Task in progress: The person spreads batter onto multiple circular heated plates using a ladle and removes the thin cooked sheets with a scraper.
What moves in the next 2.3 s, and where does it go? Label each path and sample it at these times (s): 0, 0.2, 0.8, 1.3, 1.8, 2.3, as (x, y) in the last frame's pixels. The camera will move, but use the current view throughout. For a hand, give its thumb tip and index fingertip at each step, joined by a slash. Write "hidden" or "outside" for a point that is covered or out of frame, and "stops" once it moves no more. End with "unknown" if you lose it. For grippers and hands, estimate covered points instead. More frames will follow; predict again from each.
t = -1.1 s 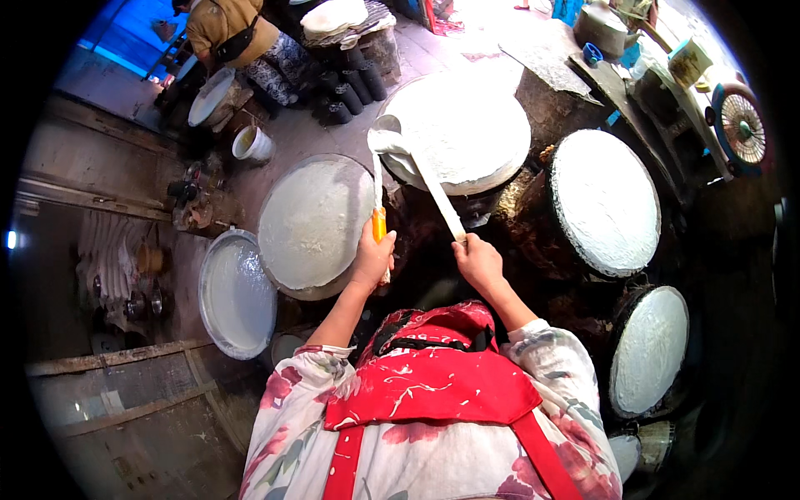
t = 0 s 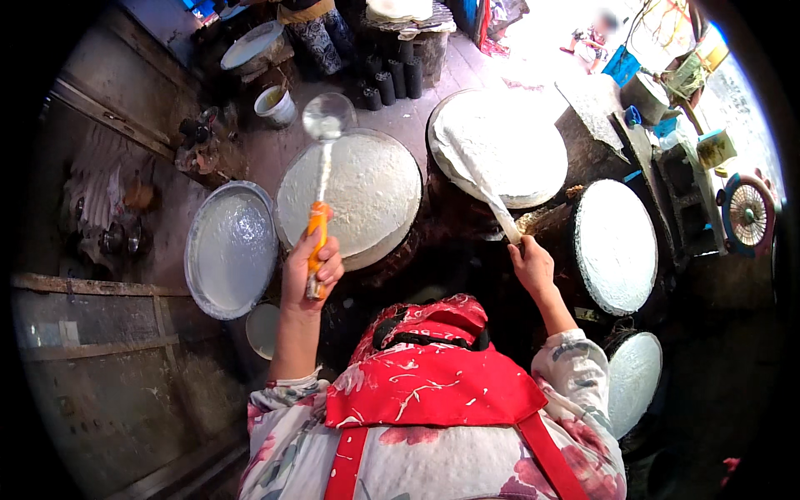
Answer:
metal ladle with orange handle: (321, 194) (297, 220) (286, 256) (286, 267) (280, 258) (269, 239)
long flat batter-coated scraper: (482, 187) (475, 181) (480, 212) (488, 154) (527, 172) (481, 195)
left hand: (314, 229)/(331, 213) (293, 253)/(306, 236) (285, 286)/(298, 269) (280, 297)/(295, 278) (274, 289)/(291, 270) (267, 259)/(284, 246)
right hand: (512, 246)/(522, 246) (506, 228)/(517, 228) (515, 266)/(524, 266) (510, 196)/(516, 201) (525, 217)/(524, 227) (493, 244)/(491, 251)

